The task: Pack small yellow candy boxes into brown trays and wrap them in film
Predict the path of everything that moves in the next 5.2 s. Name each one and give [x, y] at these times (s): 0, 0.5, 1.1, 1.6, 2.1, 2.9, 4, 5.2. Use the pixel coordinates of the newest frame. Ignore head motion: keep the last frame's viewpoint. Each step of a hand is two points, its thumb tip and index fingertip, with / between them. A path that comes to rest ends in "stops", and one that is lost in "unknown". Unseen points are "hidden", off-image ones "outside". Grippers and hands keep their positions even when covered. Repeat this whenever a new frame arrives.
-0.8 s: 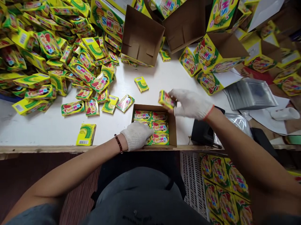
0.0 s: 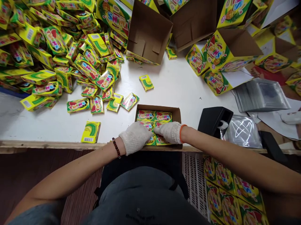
small yellow candy box: [130, 101] [130, 101] [130, 99] [152, 118] [150, 126] [146, 127] stops
small yellow candy box: [146, 83] [146, 83] [141, 81] [167, 108] [162, 125] stops
small yellow candy box: [115, 103] [115, 103] [115, 103] [115, 103] [115, 103] [117, 104] [118, 107] [149, 114]
small yellow candy box: [106, 80] [106, 80] [106, 80] [106, 80] [106, 80] [106, 80] [160, 115] [166, 115]
left hand: [145, 138]/[145, 138] [150, 141]/[150, 140] [130, 104]/[128, 97] [149, 128]/[152, 125] [149, 127]/[149, 126] [118, 111]/[117, 105] [119, 112]/[115, 103] [147, 120]/[147, 120]
right hand: [164, 139]/[157, 135] [167, 144]/[159, 135] [142, 88]/[144, 78] [169, 114]/[170, 106] [166, 128]/[161, 126] [122, 91]/[114, 89] [165, 118]/[160, 114] [166, 124]/[161, 117]

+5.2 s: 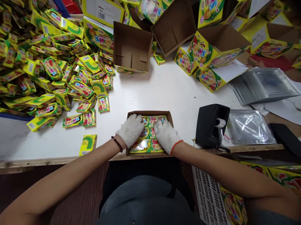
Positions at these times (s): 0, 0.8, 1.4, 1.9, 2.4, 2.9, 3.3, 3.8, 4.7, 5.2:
small yellow candy box: [88, 144] [88, 144] [92, 147] [137, 135] [139, 150] stops
small yellow candy box: [89, 118] [89, 118] [89, 118] [89, 118] [113, 127] [150, 142] [157, 150] stops
small yellow candy box: [103, 103] [103, 103] [103, 103] [103, 103] [103, 103] [103, 103] [103, 103] [107, 105] [137, 128] [150, 127]
small yellow candy box: [72, 121] [72, 121] [72, 121] [72, 121] [72, 121] [72, 121] [72, 121] [72, 121] [74, 125] [135, 128]
left hand: [140, 129]/[140, 128] [142, 131]/[145, 124] [100, 151]/[89, 142] [123, 139]/[123, 131] unknown
right hand: [160, 130]/[156, 123] [157, 129]/[150, 124] [156, 135]/[148, 125] [135, 136]/[136, 133] [136, 146]/[140, 148] [156, 135]/[149, 134] [161, 145]/[159, 142] [163, 148]/[160, 148] [140, 125]/[139, 124] [145, 120]/[141, 119]

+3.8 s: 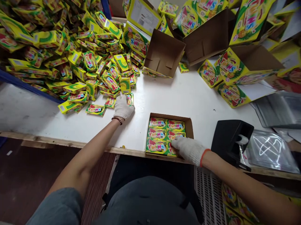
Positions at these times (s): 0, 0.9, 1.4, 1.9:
small yellow candy box: [129, 100] [158, 127] [173, 128] [174, 132]
small yellow candy box: [96, 110] [97, 112] [160, 126] [159, 130]
left hand: [133, 106]/[128, 100] [96, 114]/[98, 110] [154, 132]/[164, 115] [163, 139]/[160, 134]
right hand: [179, 151]/[176, 151] [162, 124]/[160, 123] [171, 119]/[164, 118] [179, 131]/[175, 129]

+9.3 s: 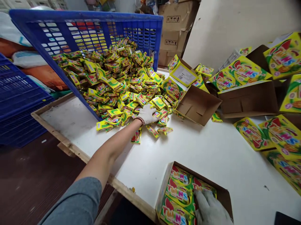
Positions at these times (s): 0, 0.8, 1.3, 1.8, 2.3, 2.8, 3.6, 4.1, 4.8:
small yellow candy box: hidden [156, 155] [194, 179] [181, 168] [181, 173] hidden hidden hidden hidden
small yellow candy box: hidden [160, 163] [160, 163] [160, 163] [157, 162] [192, 187] [184, 171] hidden hidden
small yellow candy box: hidden [174, 152] [174, 152] [174, 152] [174, 152] [174, 152] [174, 152] [174, 152] [174, 142]
small yellow candy box: hidden hidden hidden hidden hidden [224, 188] [204, 179] [205, 176] hidden
left hand: [158, 117]/[155, 111] [154, 162]/[153, 152] [179, 178]/[190, 166] [156, 168]/[157, 161] [154, 167]/[153, 155] [196, 191]/[200, 179] [190, 198]/[189, 189] [199, 180]/[199, 179] [175, 147]/[173, 136]
right hand: [201, 204]/[193, 191] [201, 199]/[197, 192] [202, 182]/[200, 175] [189, 175]/[186, 166] [190, 181]/[184, 175] [223, 187]/[220, 172] [209, 182]/[204, 175] [210, 176]/[202, 172] unknown

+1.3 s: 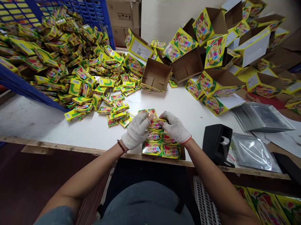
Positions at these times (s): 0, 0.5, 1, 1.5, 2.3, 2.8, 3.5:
small yellow candy box: [156, 123] [151, 126] [151, 127] hidden hidden hidden hidden
small yellow candy box: [137, 129] [137, 129] [133, 127] [156, 128] [153, 126] hidden hidden
small yellow candy box: hidden hidden hidden [171, 119] [167, 126] [166, 123] hidden
left hand: [148, 128]/[152, 116] [134, 133]/[135, 129] [132, 132]/[128, 124] [158, 129]/[159, 122] [159, 139]/[158, 135] [161, 124]/[161, 125] [144, 112]/[141, 106]
right hand: [160, 122]/[159, 120] [157, 127]/[155, 123] [157, 129]/[153, 128] [169, 117]/[169, 112] [169, 126]/[167, 124] [168, 121]/[164, 122] unknown

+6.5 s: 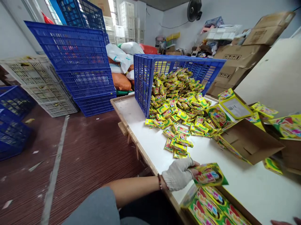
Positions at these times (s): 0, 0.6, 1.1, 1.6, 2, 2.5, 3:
brown cardboard tray: [219, 206] [219, 206] [219, 206] [219, 206] [219, 206] [230, 213] [226, 207]
small yellow candy box: [209, 175] [220, 194] [211, 191] hidden hidden hidden hidden
small yellow candy box: hidden hidden [192, 136] [245, 185] [231, 185] [228, 182] [228, 182]
small yellow candy box: hidden hidden hidden [185, 142] [185, 142] [185, 142] [194, 145]
left hand: [199, 176]/[201, 170] [200, 171]/[204, 168] [189, 142]/[185, 138] [226, 176]/[234, 175] [215, 177]/[214, 176] [205, 163]/[208, 157] [192, 152]/[190, 140]

